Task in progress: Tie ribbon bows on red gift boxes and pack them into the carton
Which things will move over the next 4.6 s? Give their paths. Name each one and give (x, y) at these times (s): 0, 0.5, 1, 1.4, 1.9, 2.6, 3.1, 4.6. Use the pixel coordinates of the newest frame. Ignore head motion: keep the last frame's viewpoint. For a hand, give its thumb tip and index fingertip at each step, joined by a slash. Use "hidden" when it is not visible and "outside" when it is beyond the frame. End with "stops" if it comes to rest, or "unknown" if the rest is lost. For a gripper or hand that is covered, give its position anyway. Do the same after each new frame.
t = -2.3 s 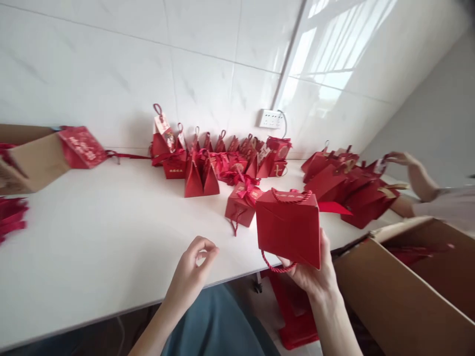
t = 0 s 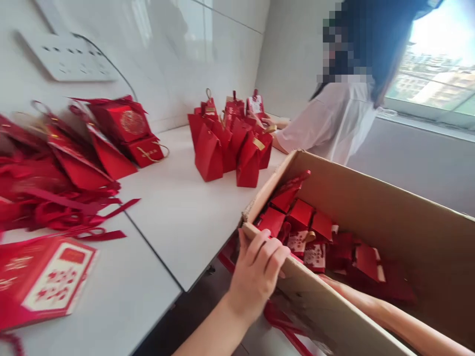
red double-happiness gift box with bow: (43, 280) (43, 280) (43, 280) outside hidden hidden hidden outside
left hand: (279, 259)/(286, 247) (277, 282)/(286, 255) outside unknown

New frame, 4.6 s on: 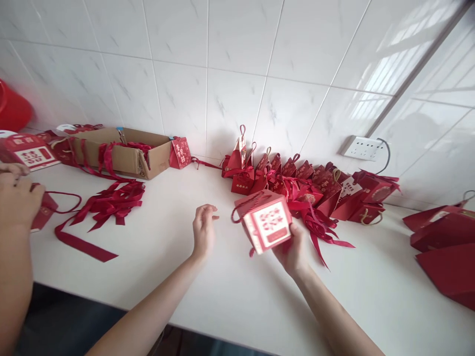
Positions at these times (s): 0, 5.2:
gift box with cartoon couple card: (239, 153) (262, 141)
left hand: (210, 208)/(215, 213) (254, 144)/(251, 140)

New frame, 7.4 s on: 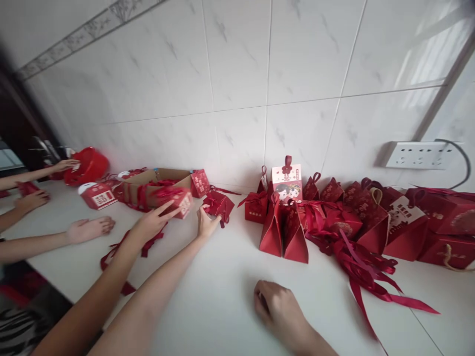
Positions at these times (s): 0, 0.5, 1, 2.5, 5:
red hexagonal gift box with gold emblem: (218, 206) (201, 261) (219, 327) outside outside
red double-happiness gift box with ribbon: (177, 202) (177, 202) (177, 202) (177, 202) (201, 197)
left hand: (217, 211)/(211, 204) (196, 271)/(184, 244) (174, 339)/(195, 292) outside (201, 204)/(195, 202)
right hand: (261, 295)/(257, 301) (261, 294)/(259, 303) (264, 288)/(266, 294) outside unknown

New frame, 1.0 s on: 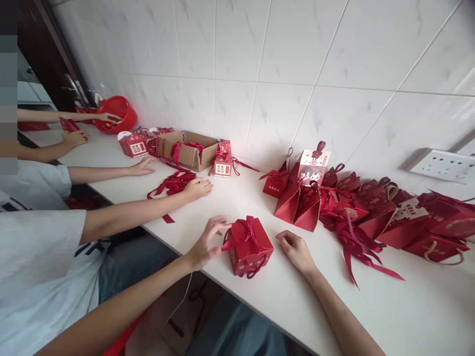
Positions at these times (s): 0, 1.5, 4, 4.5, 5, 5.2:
red hexagonal gift box with gold emblem: (249, 246) (248, 254) (248, 254) (320, 265) (401, 322) (405, 330)
red double-happiness gift box with ribbon: (223, 163) (223, 163) (226, 163) (246, 214) (251, 251) (252, 254)
left hand: (223, 242)/(229, 225) (221, 271)/(218, 288) (224, 170)/(218, 167) (236, 230)/(236, 203) (239, 230)/(239, 223) (229, 220)/(235, 225)
right hand: (278, 236)/(277, 241) (289, 266)/(282, 277) unknown

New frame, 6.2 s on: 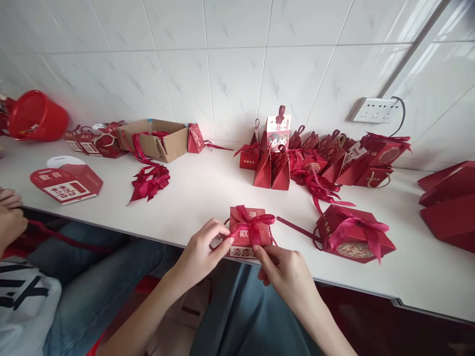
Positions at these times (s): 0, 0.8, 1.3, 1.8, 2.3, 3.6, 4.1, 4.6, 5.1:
red double-happiness gift box with ribbon: (249, 234) (251, 244) (250, 241) (246, 232) (251, 234) (251, 237) stops
left hand: (229, 237)/(228, 244) (226, 137)/(239, 149) (215, 167)/(210, 184) (228, 211)/(234, 212) (242, 218)/(242, 225) (238, 217)/(240, 222) (243, 216)/(243, 224) (241, 218)/(241, 222) (237, 211)/(237, 217)
right hand: (254, 245)/(260, 274) (296, 142)/(273, 151) (285, 189)/(285, 199) (253, 214)/(247, 223) (252, 221)/(251, 223) (256, 221)/(255, 222) (255, 221)/(252, 222) (255, 222)/(255, 221) (254, 224)/(257, 224)

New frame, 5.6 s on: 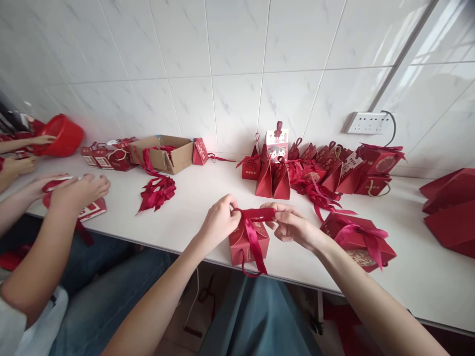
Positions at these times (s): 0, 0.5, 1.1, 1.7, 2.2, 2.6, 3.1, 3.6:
red double-happiness gift box with ribbon: (248, 240) (244, 238) (239, 239) (237, 241) (237, 244) stops
left hand: (233, 213)/(236, 212) (220, 202)/(220, 196) (187, 186)/(179, 181) (208, 179)/(220, 168) (222, 200)/(236, 195) (208, 168)/(220, 163) (212, 147)/(222, 140) (216, 152)/(236, 157)
right hand: (271, 215)/(271, 219) (303, 207)/(299, 216) (301, 201)/(294, 207) (221, 193)/(221, 203) (227, 202)/(221, 209) (242, 191)/(243, 204) (261, 181)/(261, 187) (249, 176)/(249, 178)

